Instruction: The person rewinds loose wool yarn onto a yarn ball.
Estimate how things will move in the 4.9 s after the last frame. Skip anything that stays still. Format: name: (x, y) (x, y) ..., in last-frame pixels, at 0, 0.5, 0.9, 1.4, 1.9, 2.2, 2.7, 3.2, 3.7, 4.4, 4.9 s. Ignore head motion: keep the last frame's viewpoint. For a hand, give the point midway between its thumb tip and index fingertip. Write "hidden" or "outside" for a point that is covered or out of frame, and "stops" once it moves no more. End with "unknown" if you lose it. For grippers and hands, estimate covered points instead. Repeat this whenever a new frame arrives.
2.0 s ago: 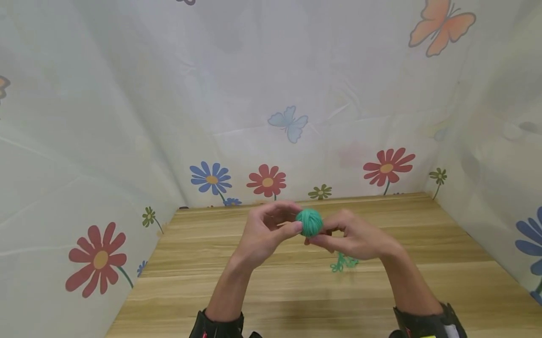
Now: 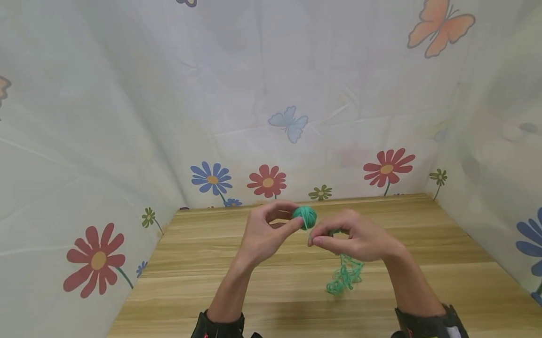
green yarn ball: (305, 218) (305, 214) (311, 229) (314, 240) (310, 234) (308, 227) (305, 219) (301, 213) (310, 226) (317, 245) (311, 230)
left hand: (305, 214) (303, 212) (308, 224) (311, 232) (311, 229) (309, 222) (303, 214) (300, 209) (305, 220) (313, 236) (311, 224)
right hand: (318, 242) (316, 254) (317, 243) (320, 230) (329, 218) (324, 226) (317, 240) (317, 258) (314, 248) (321, 230) (324, 228)

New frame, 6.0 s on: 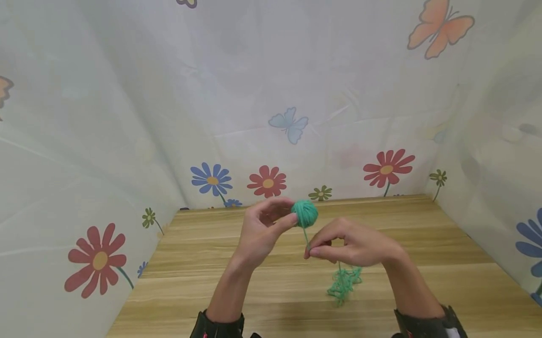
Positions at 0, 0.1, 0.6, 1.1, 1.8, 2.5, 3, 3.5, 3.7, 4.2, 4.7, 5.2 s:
green yarn ball: (305, 214) (305, 217) (314, 237) (314, 238) (305, 217) (301, 208) (307, 220) (318, 240) (317, 238) (312, 227) (311, 222) (318, 236)
left hand: (300, 210) (301, 213) (310, 229) (313, 230) (304, 212) (297, 206) (302, 214) (313, 232) (314, 231) (310, 221) (313, 219) (318, 232)
right hand: (313, 253) (313, 250) (317, 233) (327, 217) (316, 232) (315, 254) (315, 241) (323, 223) (327, 217) (323, 224) (321, 221) (327, 212)

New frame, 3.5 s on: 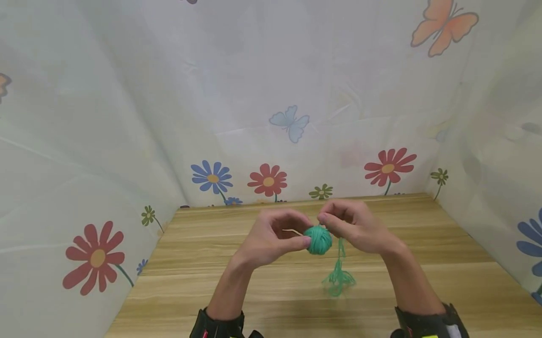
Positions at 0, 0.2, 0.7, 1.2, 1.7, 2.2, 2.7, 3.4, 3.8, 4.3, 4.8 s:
green yarn ball: (318, 239) (318, 238) (312, 226) (312, 221) (318, 236) (312, 226) (306, 214) (317, 237) (318, 242) (313, 230) (304, 215)
loose green yarn: (339, 278) (340, 278) (344, 281) (338, 283) (341, 280) (337, 284) (335, 298) (337, 288) (337, 278) (343, 285) (336, 295)
left hand: (314, 232) (315, 230) (311, 220) (314, 219) (319, 231) (315, 223) (305, 212) (316, 231) (317, 237) (314, 225) (303, 211)
right hand: (324, 222) (328, 217) (324, 223) (322, 220) (328, 211) (322, 225) (318, 246) (320, 227) (329, 216) (327, 224) (318, 245)

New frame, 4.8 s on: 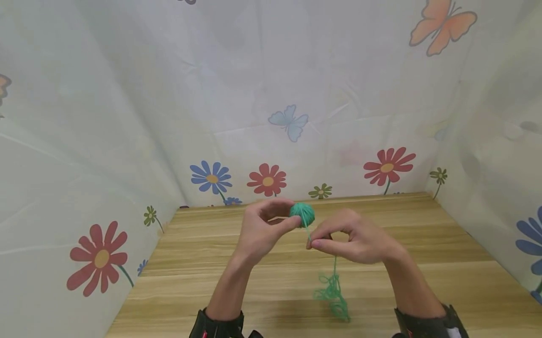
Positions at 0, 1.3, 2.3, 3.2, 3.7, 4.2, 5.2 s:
green yarn ball: (302, 215) (317, 245) (306, 220) (309, 224) (318, 243) (315, 237) (300, 209)
loose green yarn: (334, 295) (334, 268) (340, 270) (341, 268) (343, 256) (346, 255) (339, 273)
left hand: (302, 211) (316, 238) (305, 215) (307, 219) (315, 235) (315, 231) (299, 206)
right hand: (316, 245) (326, 219) (318, 242) (318, 239) (322, 222) (329, 216) (317, 251)

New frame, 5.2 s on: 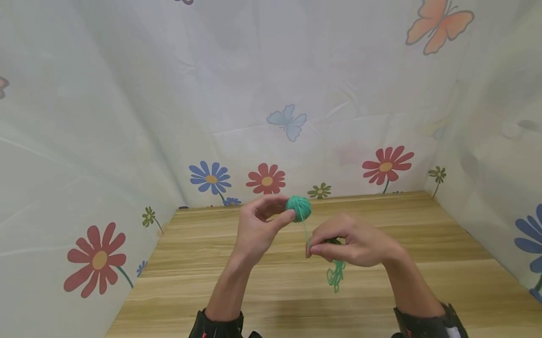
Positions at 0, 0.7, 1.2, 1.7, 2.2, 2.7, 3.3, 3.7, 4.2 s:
green yarn ball: (298, 208) (312, 237) (315, 242) (309, 227) (299, 212) (295, 206) (305, 225) (315, 245) (314, 241)
loose green yarn: (336, 272) (332, 260) (339, 256) (343, 258) (334, 268) (336, 280) (333, 266) (337, 260) (343, 255)
left hand: (296, 205) (308, 230) (314, 236) (309, 223) (298, 208) (292, 203) (301, 218) (311, 237) (313, 234)
right hand: (314, 251) (316, 233) (325, 222) (329, 219) (314, 236) (315, 254) (313, 240) (322, 224) (325, 220)

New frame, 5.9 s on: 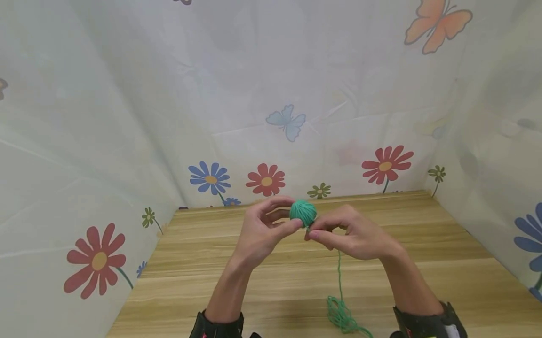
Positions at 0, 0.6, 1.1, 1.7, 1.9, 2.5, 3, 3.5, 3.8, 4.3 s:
green yarn ball: (303, 213) (311, 228) (315, 239) (307, 225) (305, 220) (297, 210) (309, 229) (315, 240) (312, 233) (302, 214)
loose green yarn: (342, 314) (342, 311) (336, 274) (350, 277) (337, 267) (339, 267) (342, 256) (340, 260) (342, 288) (342, 288)
left hand: (302, 212) (309, 225) (314, 235) (309, 222) (306, 218) (296, 208) (308, 225) (314, 235) (312, 229) (302, 212)
right hand: (314, 237) (317, 234) (321, 217) (320, 226) (316, 234) (313, 246) (316, 231) (323, 214) (325, 216) (316, 235)

